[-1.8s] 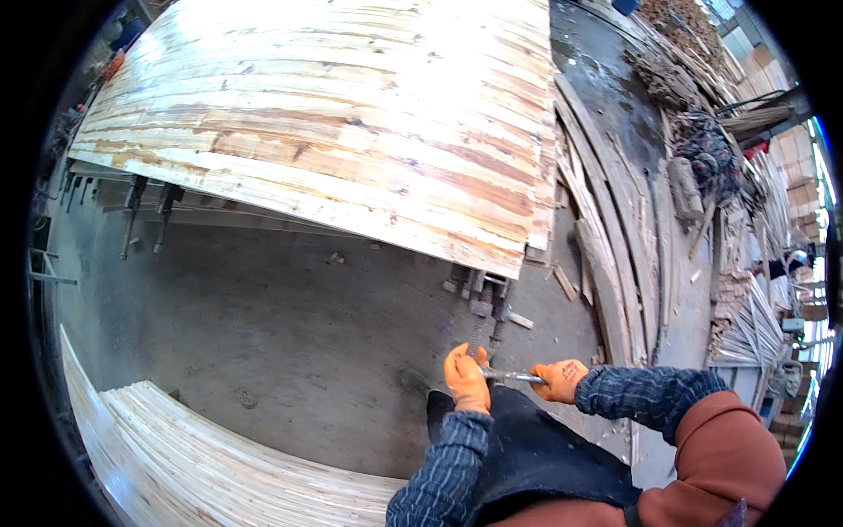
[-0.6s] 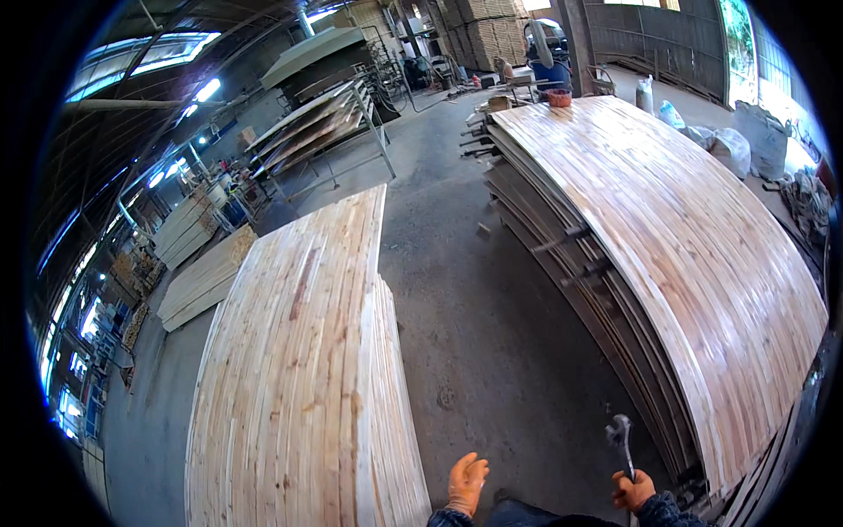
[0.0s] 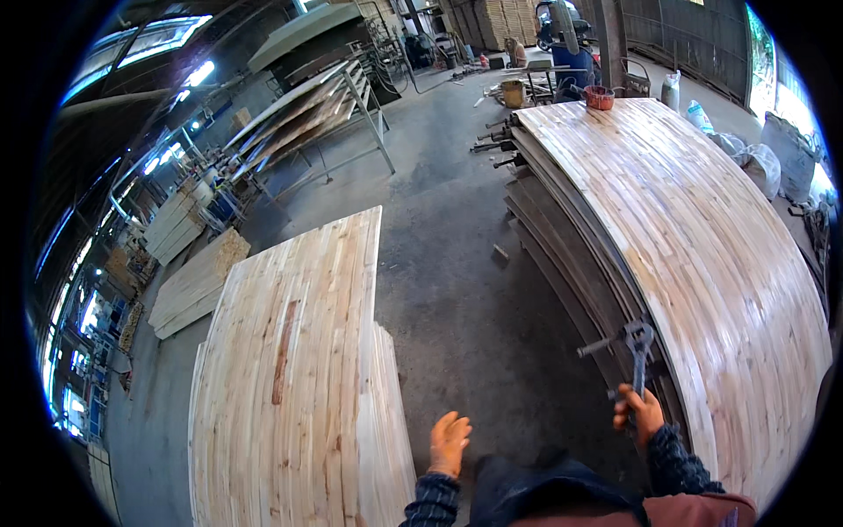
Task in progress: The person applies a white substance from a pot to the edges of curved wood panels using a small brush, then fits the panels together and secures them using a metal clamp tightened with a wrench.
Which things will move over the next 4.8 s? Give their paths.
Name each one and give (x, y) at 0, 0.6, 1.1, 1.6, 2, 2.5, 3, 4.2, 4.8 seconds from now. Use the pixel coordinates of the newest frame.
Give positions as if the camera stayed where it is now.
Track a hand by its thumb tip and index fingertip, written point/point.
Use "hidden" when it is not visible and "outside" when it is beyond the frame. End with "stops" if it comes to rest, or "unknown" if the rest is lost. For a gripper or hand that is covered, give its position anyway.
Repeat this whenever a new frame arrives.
adjustable steel wrench: (639, 362) (549, 178) (507, 129) (493, 121) (491, 121) (497, 132) (497, 147) stops
threaded metal clamp screw: (487, 145) (487, 145) (487, 145) (487, 145) (487, 145) (505, 134) (508, 145) (508, 143) (503, 138)
left hand: (461, 427)/(452, 414) (410, 255)/(405, 260) (452, 167)/(451, 173) (460, 145)/(463, 150) (480, 137)/(486, 143) (496, 132)/(499, 139) (494, 134)/(498, 141) (499, 140)/(501, 146) (492, 133)/(497, 143)
right hand: (631, 391)/(625, 390) (546, 191)/(547, 195) (511, 133)/(514, 136) (499, 119)/(500, 123) (497, 115)/(502, 117) (497, 125)/(502, 128) (498, 154)/(501, 154) stops

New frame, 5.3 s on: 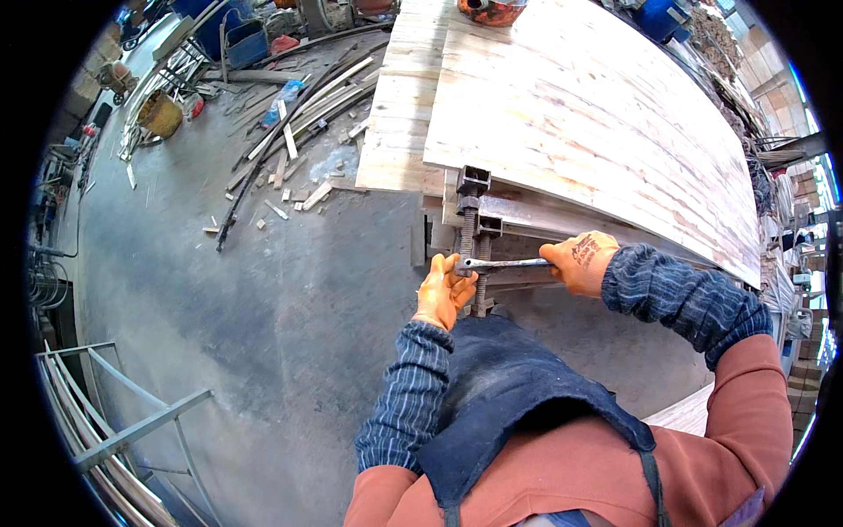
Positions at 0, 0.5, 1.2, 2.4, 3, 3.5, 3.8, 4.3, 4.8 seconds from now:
adjustable steel wrench: (507, 263) (502, 273) (500, 292) (512, 270) (500, 291) (514, 286) (510, 273) (486, 280) (488, 275)
left hand: (436, 255)/(457, 257) (457, 250)/(474, 256) (463, 256)/(450, 249) (469, 242)/(484, 254) (462, 257)/(451, 258) (414, 278)/(429, 276) (434, 260)/(449, 263) (439, 249)/(459, 260) (448, 250)/(469, 257)
right hand: (563, 274)/(560, 266) (556, 279)/(550, 271) (522, 308)/(510, 292) (555, 281)/(556, 275) (512, 305)/(500, 291) (547, 304)/(536, 295) (554, 291)/(552, 282) (543, 299)/(534, 288) (543, 285)/(539, 275)

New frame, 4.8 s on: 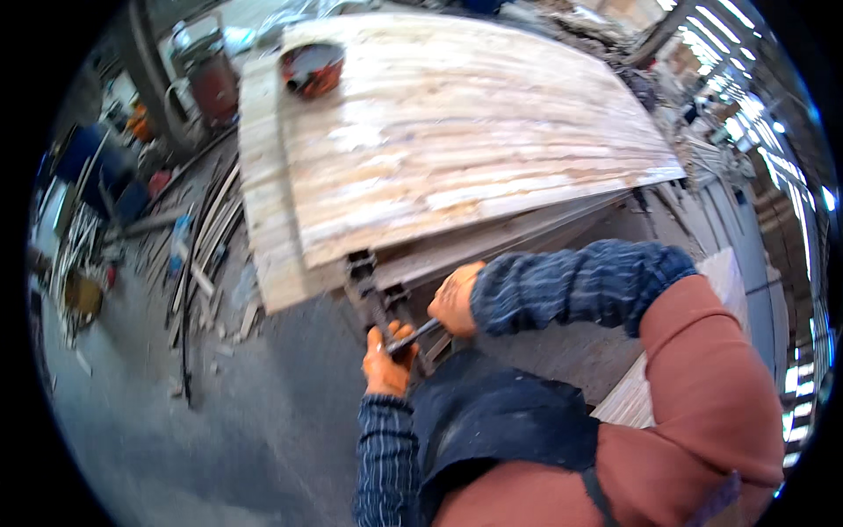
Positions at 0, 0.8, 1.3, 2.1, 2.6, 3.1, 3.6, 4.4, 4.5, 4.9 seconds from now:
adjustable steel wrench: (415, 335) (433, 342) (433, 331) (424, 325) (432, 332) (452, 328) (420, 323) (426, 325) stops
left hand: (371, 329)/(393, 324) (384, 337)/(375, 338) (360, 352)/(369, 344) (370, 326)/(397, 326) (382, 336)/(379, 335) (360, 350)/(375, 342) (362, 336)/(386, 331) (379, 327)/(386, 322) (381, 328)/(386, 323) (380, 324)/(375, 317)
right hand: (463, 322)/(457, 313) (458, 344)/(441, 339) (479, 325)/(467, 323) (469, 312)/(466, 304) (462, 325)/(452, 318) (499, 324)/(501, 316) (469, 314)/(467, 303) (470, 315)/(468, 307) (474, 315)/(471, 307) (467, 315)/(460, 310)

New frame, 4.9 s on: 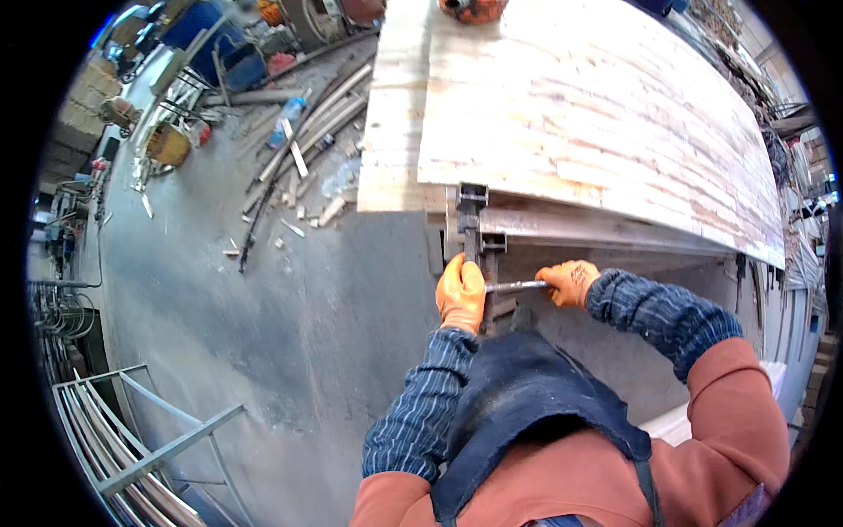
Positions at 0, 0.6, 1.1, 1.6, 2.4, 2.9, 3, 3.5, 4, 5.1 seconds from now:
adjustable steel wrench: (511, 286) (514, 276) (509, 280) (494, 278) (517, 291) (515, 294) (538, 302) (594, 346) (660, 377) (754, 329)
left hand: (467, 265)/(465, 256) (426, 282)/(449, 278) (449, 266)/(470, 268) (447, 262)/(481, 270) (469, 272)/(471, 269) (469, 271)/(456, 268) (469, 272)/(459, 274) (472, 262)/(465, 270) (506, 238)/(481, 218) (620, 211)/(616, 214)
right hand: (551, 295)/(546, 287) (561, 290)/(567, 280) (553, 295)/(561, 283) (545, 290)/(553, 282) (563, 303)/(561, 293) (560, 309)/(559, 300) (580, 320)/(579, 312) (601, 379)/(597, 388) (659, 400)/(648, 405) (752, 342)/(747, 345)

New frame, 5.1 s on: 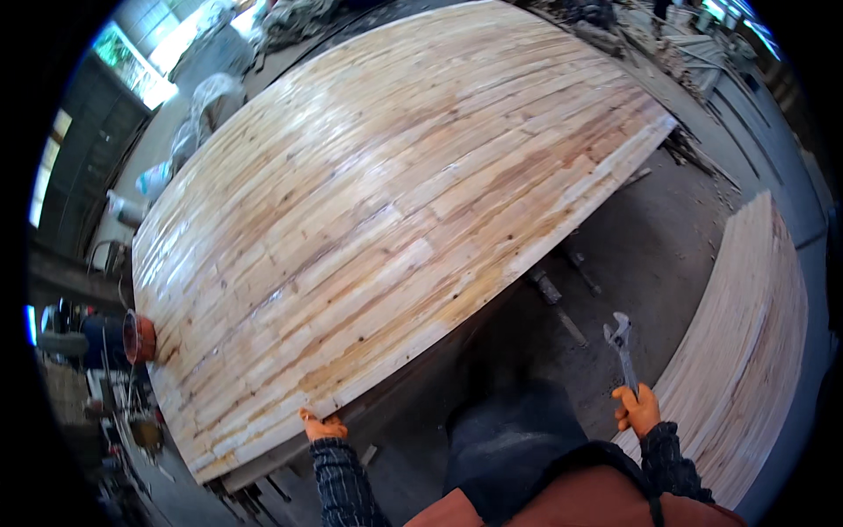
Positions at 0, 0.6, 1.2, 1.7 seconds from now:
adjustable steel wrench: (626, 358) (550, 265) (495, 251) (480, 227)
left hand: (301, 407)/(312, 399) (368, 366)/(378, 361) (312, 418)/(327, 401) (325, 415)/(335, 408)
right hand: (624, 391)/(618, 396) (570, 290)/(566, 292) (505, 270)/(504, 289) (478, 252)/(485, 259)

